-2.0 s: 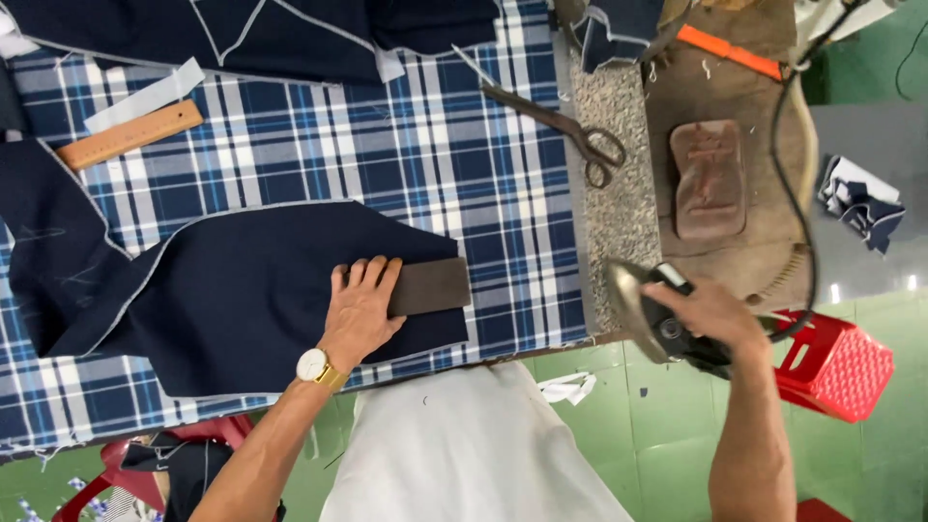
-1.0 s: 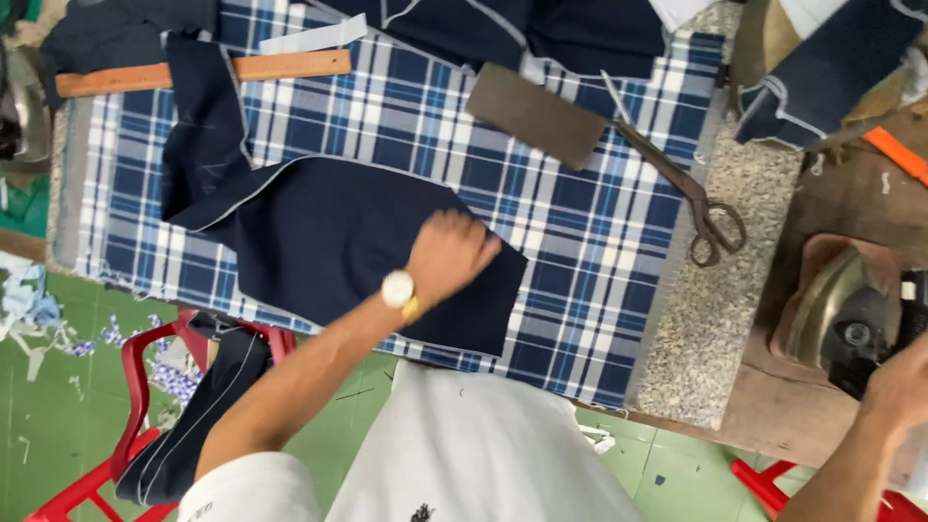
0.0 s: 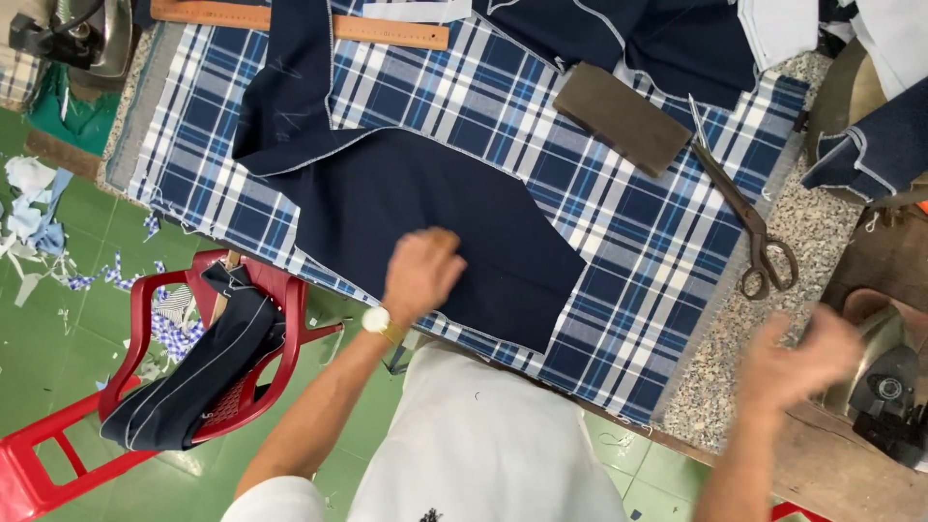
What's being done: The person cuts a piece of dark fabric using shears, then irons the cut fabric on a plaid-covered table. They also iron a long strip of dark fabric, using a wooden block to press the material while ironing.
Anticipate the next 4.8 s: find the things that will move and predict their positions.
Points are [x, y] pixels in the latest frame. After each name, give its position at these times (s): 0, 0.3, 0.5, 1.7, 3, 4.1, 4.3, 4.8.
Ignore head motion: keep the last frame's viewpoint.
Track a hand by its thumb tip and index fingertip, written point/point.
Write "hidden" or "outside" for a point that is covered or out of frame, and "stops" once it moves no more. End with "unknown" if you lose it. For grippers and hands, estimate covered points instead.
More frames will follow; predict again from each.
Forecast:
steam iron with black handle: [879, 380] hidden hidden [505, 273] [496, 283] [324, 178] [273, 134] [320, 157]
dark wooden pressing block: [622, 119] [622, 119] [622, 119] [622, 119] [624, 119] [187, 159] [166, 199] [215, 195]
navy fabric trouser panel: [384, 218] [383, 220] [380, 219] [362, 203] [342, 196] stops
left hand: [462, 263]/[456, 247] [381, 224]/[360, 194] [382, 224]/[361, 192] [388, 246]/[385, 208] [583, 145]/[614, 84] [194, 197]/[189, 150] [173, 235]/[157, 186] [213, 236]/[197, 182]

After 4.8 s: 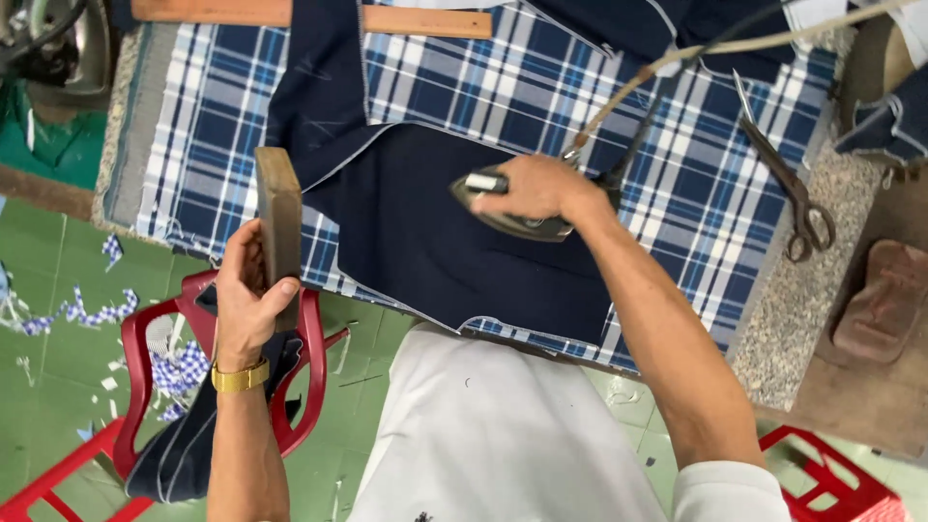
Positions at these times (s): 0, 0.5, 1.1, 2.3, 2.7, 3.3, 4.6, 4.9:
steam iron with black handle: [522, 203] [523, 278] [750, 403] [896, 321] [902, 327] stops
dark wooden pressing block: [280, 232] [442, 204] [528, 266] [630, 82] stops
navy fabric trouser panel: [399, 218] [399, 218] [399, 218] [447, 226] [530, 250] [750, 236] [471, 199] [490, 171]
left hand: [298, 281]/[261, 221] [433, 247]/[427, 182] [506, 287]/[537, 239] [598, 332]/[567, 325] [747, 294]/[727, 307] outside [155, 137]/[180, 134] [156, 23]/[175, 67]
right hand: [463, 209]/[501, 208] [470, 303]/[493, 293] [727, 394]/[737, 411] outside [703, 326]/[690, 296] [767, 208]/[821, 177] [714, 250]/[717, 218] [801, 239]/[800, 220]

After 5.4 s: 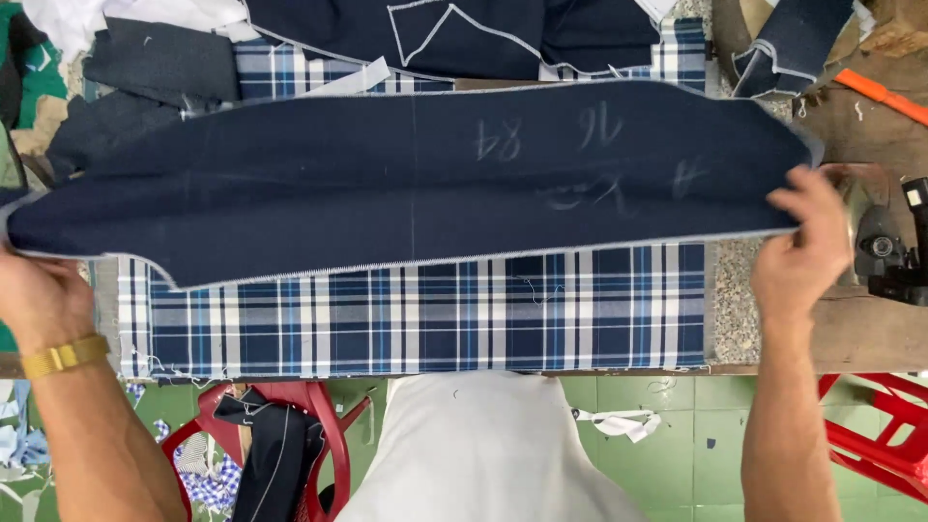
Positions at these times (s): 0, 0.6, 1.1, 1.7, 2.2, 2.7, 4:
steam iron with black handle: [879, 239] [879, 239] [879, 239] [879, 239] [879, 239] [879, 239] [894, 291]
navy fabric trouser panel: [413, 181] [402, 298] [408, 281] [412, 266] [419, 266] [415, 268] [396, 262]
left hand: [1, 217]/[17, 191] [117, 343]/[127, 360] [114, 301]/[129, 307] [156, 258]/[174, 254] [425, 258]/[399, 228] [417, 263]/[384, 236] [648, 321]/[648, 276]
right hand: [798, 224]/[776, 191] [682, 339]/[652, 324] [681, 309]/[677, 298] [690, 261]/[712, 248] [644, 284]/[667, 254] [648, 279]/[673, 247] [911, 254]/[922, 260]

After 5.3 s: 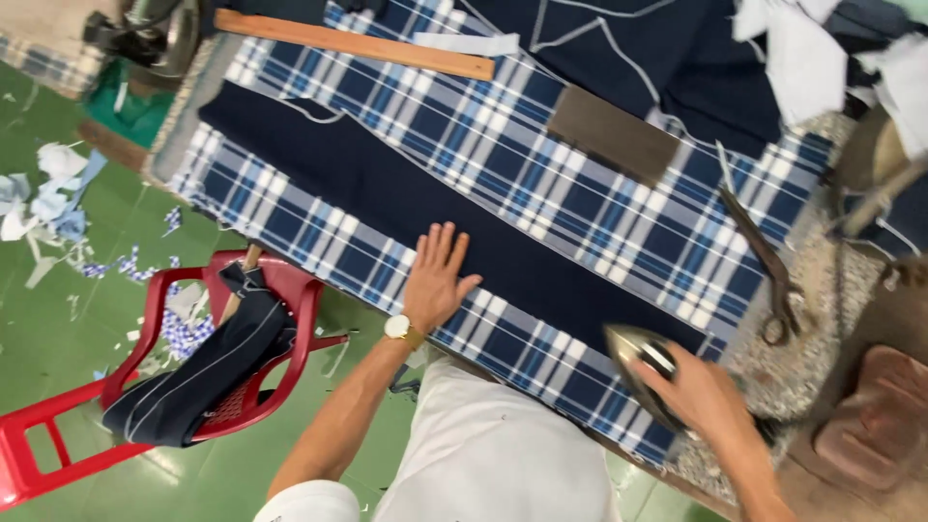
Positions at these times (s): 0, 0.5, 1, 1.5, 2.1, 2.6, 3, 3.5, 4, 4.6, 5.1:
steam iron with black handle: [660, 377] [649, 379] [507, 296] [609, 344] [621, 361] [456, 270] [418, 242] [562, 323] [567, 334] [385, 227] [398, 248]
left hand: [481, 278]/[466, 234] [385, 227]/[361, 186] [351, 241]/[336, 196] [372, 228]/[356, 181] [393, 210]/[372, 170] [336, 206]/[314, 170] [337, 212]/[317, 173] [385, 235]/[369, 188] [385, 242]/[368, 188] [276, 211]/[261, 175] [285, 197]/[276, 162]
right hand: [634, 363]/[659, 367] [631, 363]/[654, 379] [458, 292]/[495, 276] [588, 333]/[605, 346] [600, 361]/[616, 351] [400, 268]/[435, 259] [358, 239]/[394, 227] [533, 312]/[554, 318] [538, 320]/[569, 322] [332, 229]/[364, 210] [339, 255]/[378, 243]

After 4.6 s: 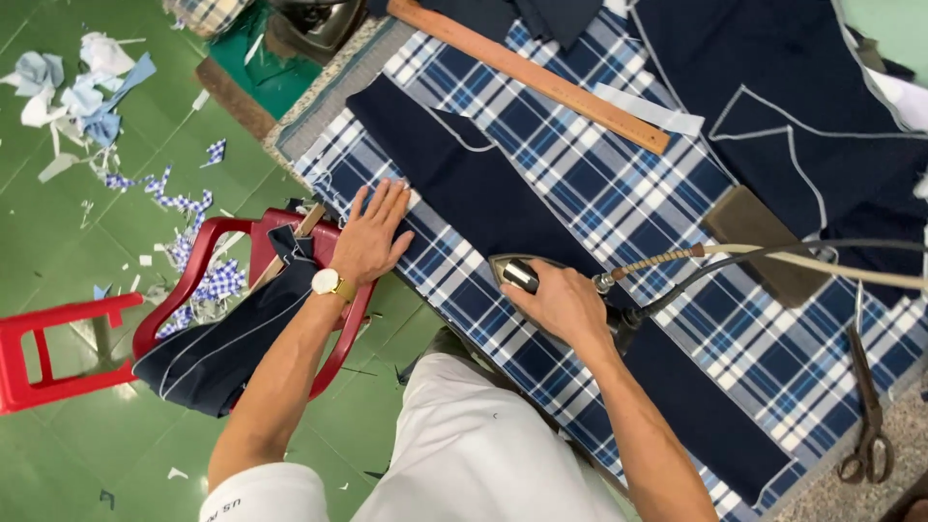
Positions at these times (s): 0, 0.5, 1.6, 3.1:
steam iron with black handle: [551, 297] [562, 324] [487, 246] [506, 249]
dark wooden pressing block: [768, 245] [768, 245] [768, 245] [737, 241]
left hand: [416, 232]/[410, 191] [427, 218]/[427, 180] [418, 223]/[424, 188] [694, 254]/[729, 203]
right hand: [507, 291]/[531, 272] [512, 322]/[539, 310] [443, 233]/[473, 220] [439, 224]/[450, 221]

